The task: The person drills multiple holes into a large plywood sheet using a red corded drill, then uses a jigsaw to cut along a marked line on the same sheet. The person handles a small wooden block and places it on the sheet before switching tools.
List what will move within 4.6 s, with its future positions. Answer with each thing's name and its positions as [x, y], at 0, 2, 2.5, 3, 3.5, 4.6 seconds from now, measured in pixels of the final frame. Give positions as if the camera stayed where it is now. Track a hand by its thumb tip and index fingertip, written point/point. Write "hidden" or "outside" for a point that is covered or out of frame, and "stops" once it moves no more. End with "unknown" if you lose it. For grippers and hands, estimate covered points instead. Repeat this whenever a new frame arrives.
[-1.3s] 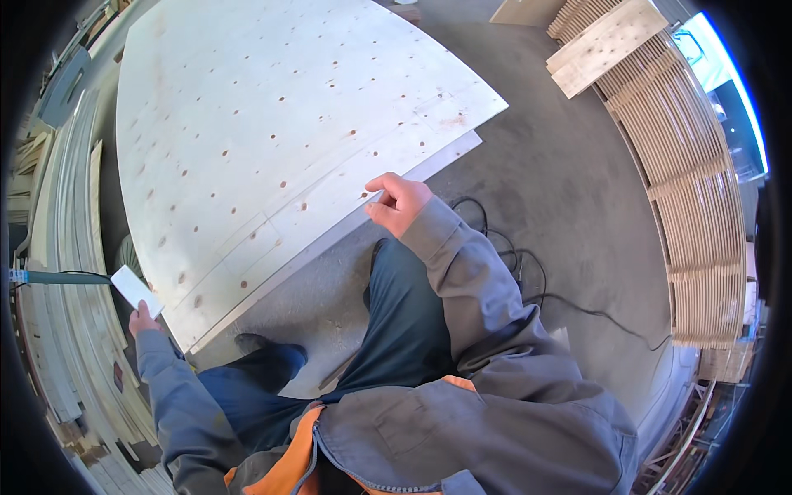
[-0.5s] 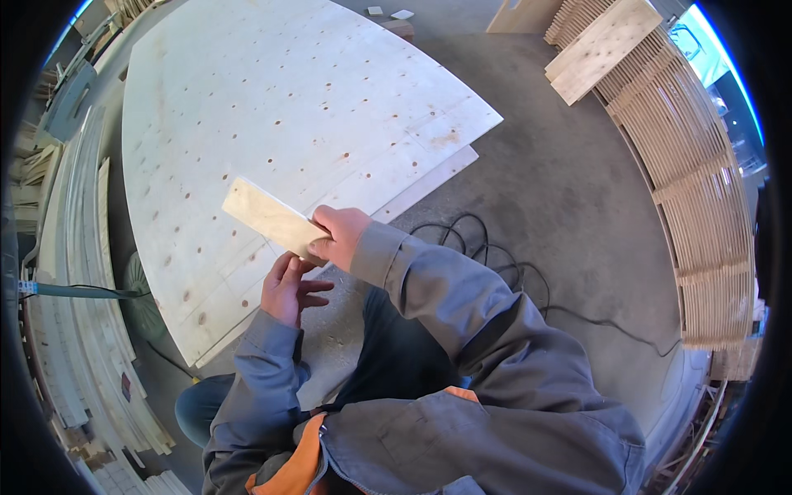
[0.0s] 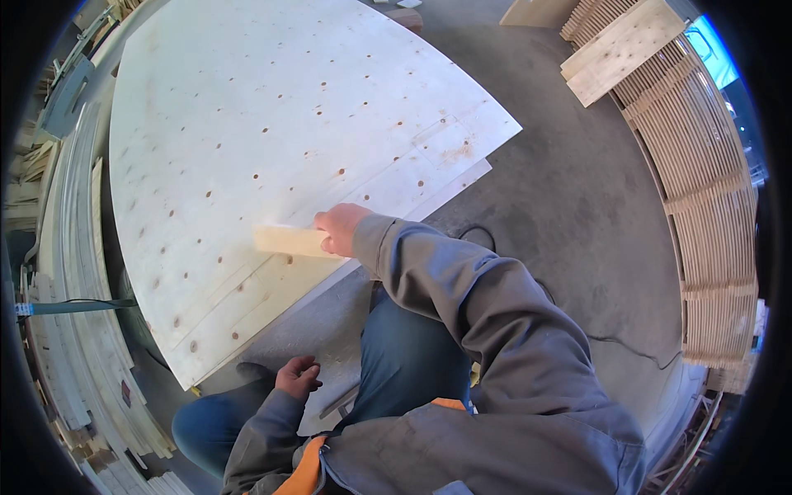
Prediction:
small wooden block: [298, 241] [508, 155] [404, 85] [348, 96] stops
right hand: [327, 241]/[325, 227] [502, 149]/[506, 161] [411, 127]/[408, 123] [522, 295]/[521, 299] [486, 363]/[485, 370] [478, 347]/[474, 351]

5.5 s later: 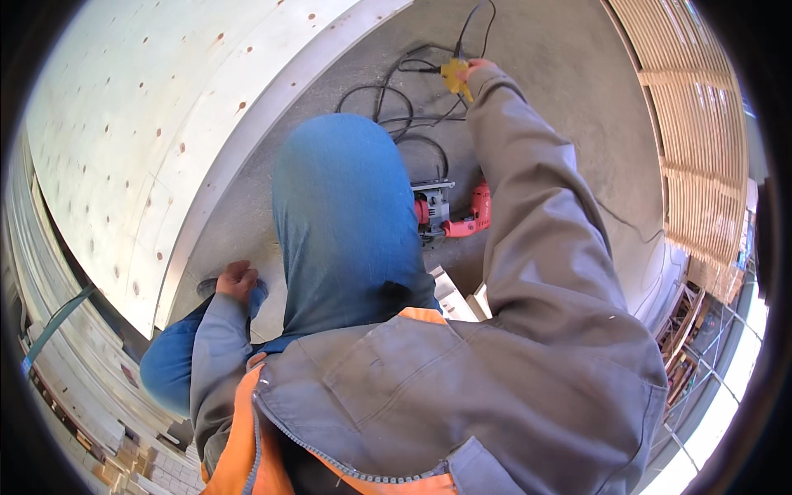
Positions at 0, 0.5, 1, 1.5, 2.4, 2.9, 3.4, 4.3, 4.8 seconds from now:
yellow power splitter with black cords: [457, 78] [453, 113] [453, 113] [453, 113] [453, 113] [453, 113] hidden hidden hidden
red corded drill: [479, 207] [479, 207] [479, 207] [474, 193] [530, 165] hidden hidden [30, 246] [46, 254]
left hand: [253, 271]/[249, 263] [255, 278]/[251, 270] [258, 272]/[253, 264] [249, 275]/[243, 266] [261, 255]/[254, 240] [259, 257]/[250, 242] [249, 252]/[240, 236] [80, 262]/[64, 232] [84, 239]/[72, 215]
right hand: [455, 74]/[466, 66] [470, 89]/[493, 76] [464, 234]/[461, 246] [449, 204]/[444, 207] [515, 211]/[509, 211] [639, 35]/[616, 6] unknown

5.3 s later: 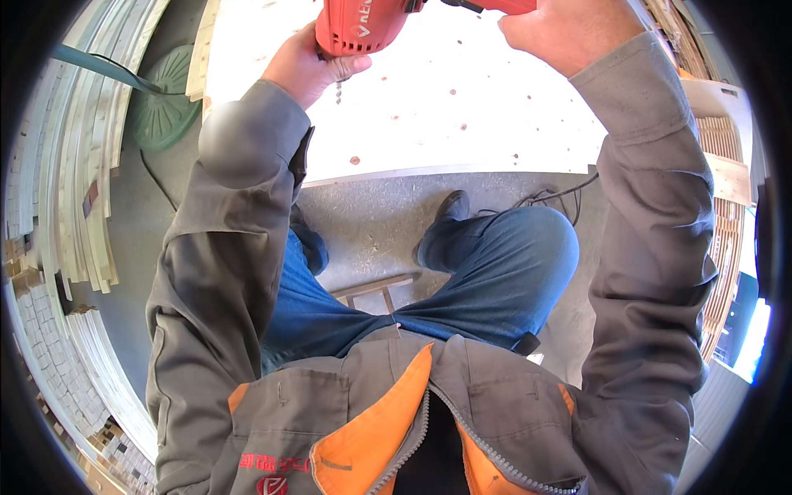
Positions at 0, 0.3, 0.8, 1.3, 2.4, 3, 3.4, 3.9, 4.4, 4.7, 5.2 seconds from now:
red corded drill: [371, 17] [363, 21] [367, 24] [386, 27] [348, 12] [335, 23] [337, 25] [333, 27] [338, 20] stops
left hand: [368, 61]/[357, 26] [362, 61]/[353, 28] [363, 62]/[354, 32] [381, 68]/[367, 32] [358, 32]/outside [358, 56]/[350, 8] [362, 68]/[357, 10] [359, 67]/[351, 14] [354, 62]/[351, 9] [358, 68]/[356, 17] [363, 65]/[356, 13]
right hand: [517, 0]/outside [513, 4]/outside [513, 8]/outside [475, 8]/outside outside outside [409, 11]/outside [409, 13]/outside [399, 2]/outside [404, 10]/outside [413, 8]/outside

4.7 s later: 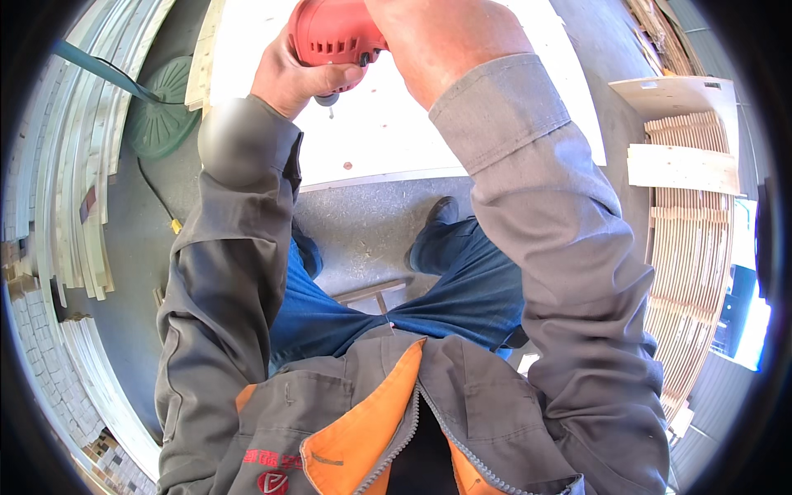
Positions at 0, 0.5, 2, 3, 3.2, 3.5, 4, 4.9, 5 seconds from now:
red corded drill: [337, 33] [341, 31] [389, 40] [376, 49] [376, 49] [370, 53] [328, 64] [371, 72] [395, 82]
left hand: [358, 74]/[355, 30] [362, 72]/[355, 26] [404, 84]/[392, 27] [393, 93]/[384, 33] [395, 92]/[389, 38] [388, 94]/[384, 43] [340, 88]/[346, 42] [399, 105]/[394, 58] [409, 114]/[399, 61]
right hand: [398, 22]/[409, 12] [406, 21]/[416, 10] [464, 64]/[475, 18] [453, 74]/[467, 27] [455, 71]/[468, 28] [454, 59]/[454, 29] [404, 60]/[414, 37] [453, 83]/[454, 56] [469, 112]/[472, 75]

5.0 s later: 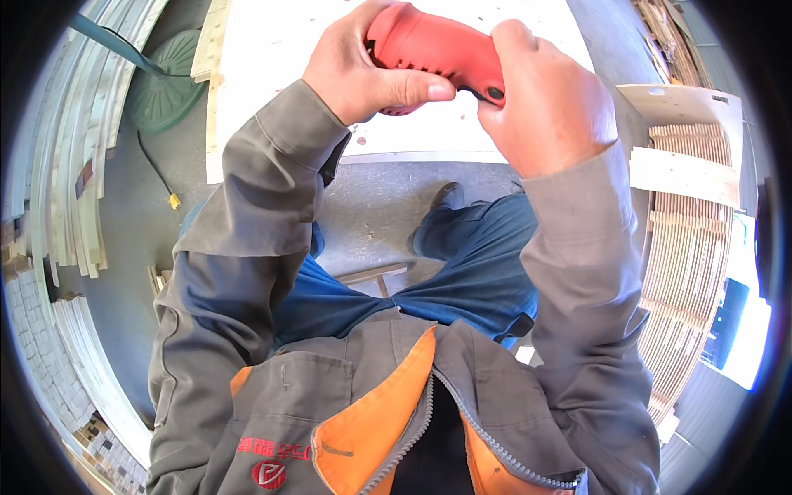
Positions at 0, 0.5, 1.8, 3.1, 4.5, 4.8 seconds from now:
red corded drill: [428, 53] [431, 103] [418, 90] [433, 73] [516, 31] [547, 24]
left hand: [446, 83]/[432, 34] [404, 75]/[417, 64] [391, 44]/[405, 61] [395, 15]/[415, 42] outside outside
right hand: [497, 91]/[505, 55] [487, 148]/[495, 107] [468, 132]/[481, 92] [492, 111]/[496, 75] [580, 76]/[605, 47] [587, 55]/[617, 56]

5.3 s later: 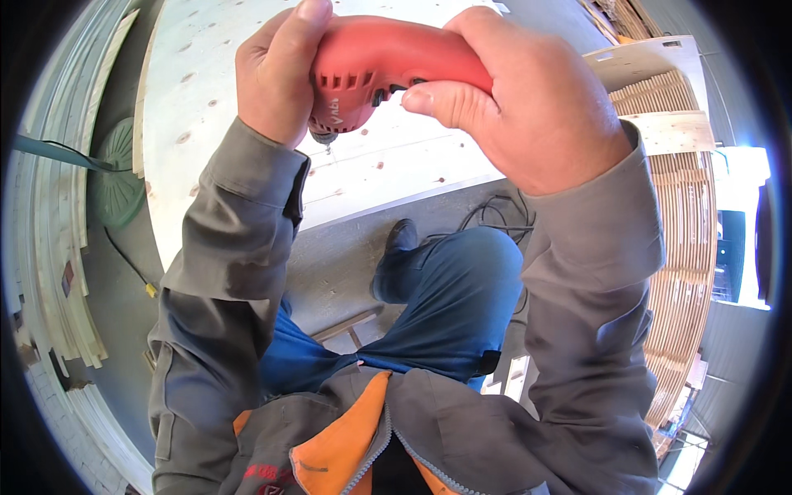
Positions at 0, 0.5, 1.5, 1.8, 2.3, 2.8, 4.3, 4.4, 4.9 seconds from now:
red corded drill: [376, 59] [359, 58] [343, 70] [328, 75] [326, 74] [332, 74] [362, 78] stops
left hand: [288, 7]/[339, 27] [277, 11]/[329, 27] [265, 19]/[315, 25] [252, 25]/[298, 26] [258, 25]/[304, 28] [256, 34]/[301, 33] [288, 34]/[328, 37] stops
right hand: [427, 96]/[468, 69] [382, 90]/[456, 64] [387, 94]/[440, 58] [402, 63]/[410, 41] [405, 40]/[411, 31] [404, 43]/[409, 35] [432, 63]/[440, 56] stops

